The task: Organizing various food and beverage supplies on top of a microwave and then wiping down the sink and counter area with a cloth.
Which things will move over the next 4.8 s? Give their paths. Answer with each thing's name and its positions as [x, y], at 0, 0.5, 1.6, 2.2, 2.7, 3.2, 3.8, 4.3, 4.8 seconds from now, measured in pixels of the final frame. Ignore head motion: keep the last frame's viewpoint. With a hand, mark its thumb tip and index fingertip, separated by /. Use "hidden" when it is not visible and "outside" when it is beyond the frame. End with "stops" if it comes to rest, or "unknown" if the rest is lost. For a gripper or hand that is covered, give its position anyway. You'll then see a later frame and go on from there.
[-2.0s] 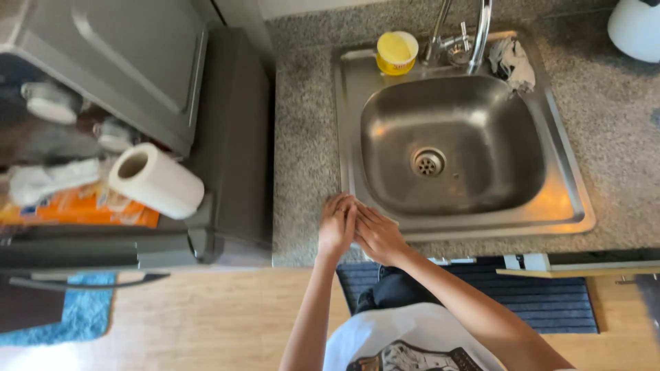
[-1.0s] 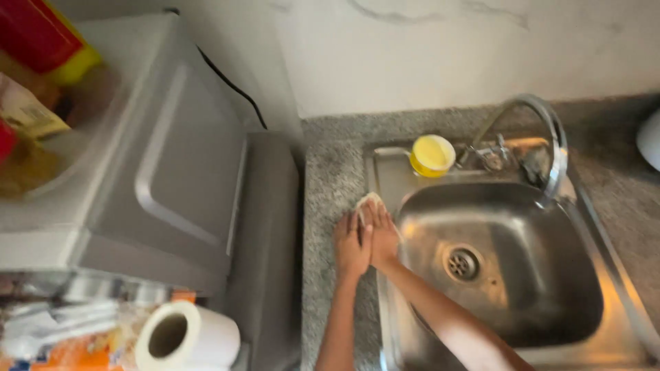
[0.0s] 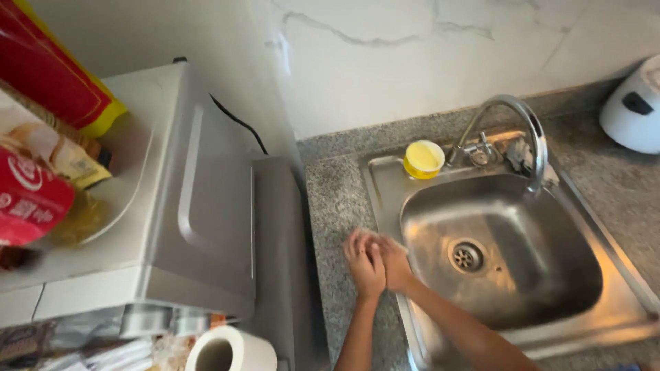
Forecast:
beige wiping cloth: [371, 242] [339, 240] [427, 314] outside [341, 318] [374, 324] outside outside [522, 342]
left hand: [374, 242]/[369, 234] [353, 255]/[349, 254] [364, 324]/[362, 316] [363, 357]/[363, 345] outside outside outside outside/[421, 361] outside/[528, 340]
right hand: [365, 259]/[361, 247] [341, 267]/[337, 240] [423, 329]/[412, 309] outside [335, 335]/[325, 318] [369, 337]/[355, 322] outside outside [523, 366]/[519, 350]

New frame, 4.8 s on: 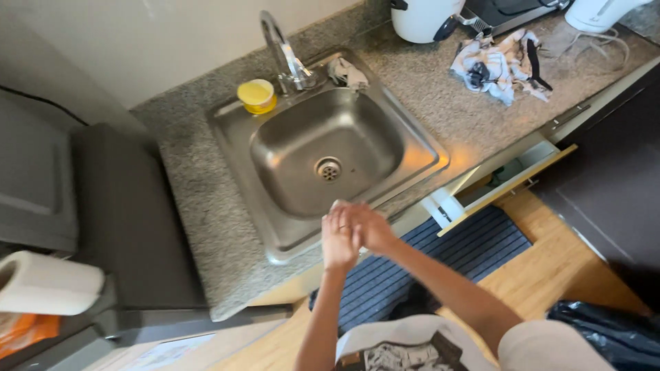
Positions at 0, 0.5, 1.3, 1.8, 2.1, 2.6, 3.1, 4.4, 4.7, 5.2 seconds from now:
beige wiping cloth: [342, 209] [436, 156] [411, 126] [470, 130] [453, 105] [427, 86] [377, 43] [343, 56] [350, 74] [399, 125]
small grey patterned rag: [348, 73] [348, 73] [348, 73] [348, 73] [348, 73] [348, 73] [348, 73] [345, 76] [337, 114] [335, 162]
left hand: [361, 227]/[349, 207] [457, 174]/[430, 152] [424, 116]/[394, 107] [489, 122]/[449, 113] [449, 110]/[426, 107] [424, 92]/[407, 89] [400, 34]/[373, 41] [349, 86]/[342, 73] [337, 115]/[326, 125] [331, 171]/[328, 171]
right hand: [344, 226]/[341, 216] [428, 177]/[428, 157] [403, 124]/[394, 110] [467, 134]/[453, 118] [445, 120]/[436, 104] [423, 105]/[410, 91] [378, 70]/[368, 55] [336, 66]/[328, 60] [346, 85]/[336, 82] [398, 138]/[386, 135]

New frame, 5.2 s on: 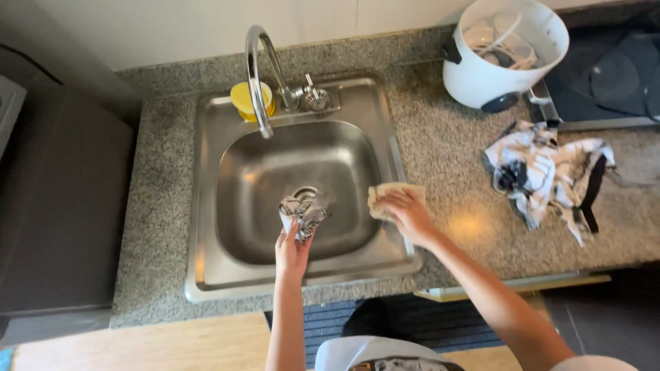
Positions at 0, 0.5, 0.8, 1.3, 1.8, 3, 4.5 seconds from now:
beige wiping cloth: [393, 199] [317, 259] [224, 259] [209, 151] [226, 112] [357, 109] [326, 219]
small grey patterned rag: [304, 211] [254, 236] [190, 220] [178, 197] [184, 195] [274, 177] [265, 198]
left hand: [293, 223]/[293, 218] [245, 242]/[242, 238] [181, 225]/[180, 226] [175, 202]/[170, 198] [186, 208]/[176, 196] [271, 186]/[267, 181] [262, 197]/[258, 197]
right hand: [386, 212]/[374, 204] [313, 270]/[297, 262] [205, 267]/[195, 255] [207, 161]/[196, 147] [215, 121]/[212, 107] [345, 107]/[344, 93] [324, 202]/[326, 195]

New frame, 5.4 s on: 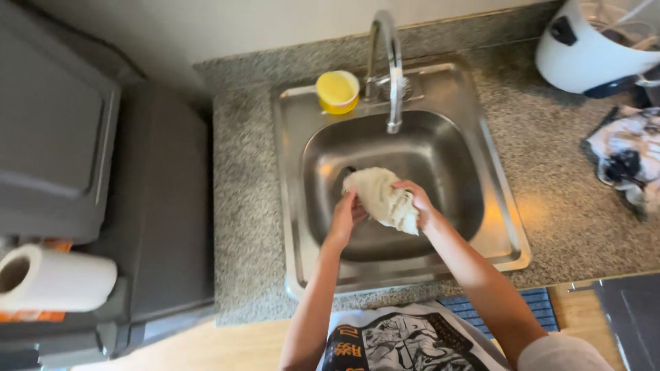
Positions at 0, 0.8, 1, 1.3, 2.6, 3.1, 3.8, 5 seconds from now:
beige wiping cloth: [383, 198] [305, 168] [303, 170] [322, 161] [259, 176] [274, 136] [291, 105] [291, 105]
small grey patterned rag: [351, 175] [363, 195] stops
left hand: [352, 190]/[361, 194] [293, 154]/[286, 153] [287, 149]/[285, 152] [316, 183]/[318, 164] [252, 196]/[235, 189] [253, 171]/[237, 158] [300, 208]/[299, 204] [317, 289]/[309, 281]
right hand: [393, 183]/[384, 191] [328, 150]/[321, 149] [320, 167]/[321, 162] [332, 148]/[336, 160] [278, 166]/[292, 155] [287, 125]/[297, 116] [306, 196]/[301, 190] [355, 269]/[353, 270]

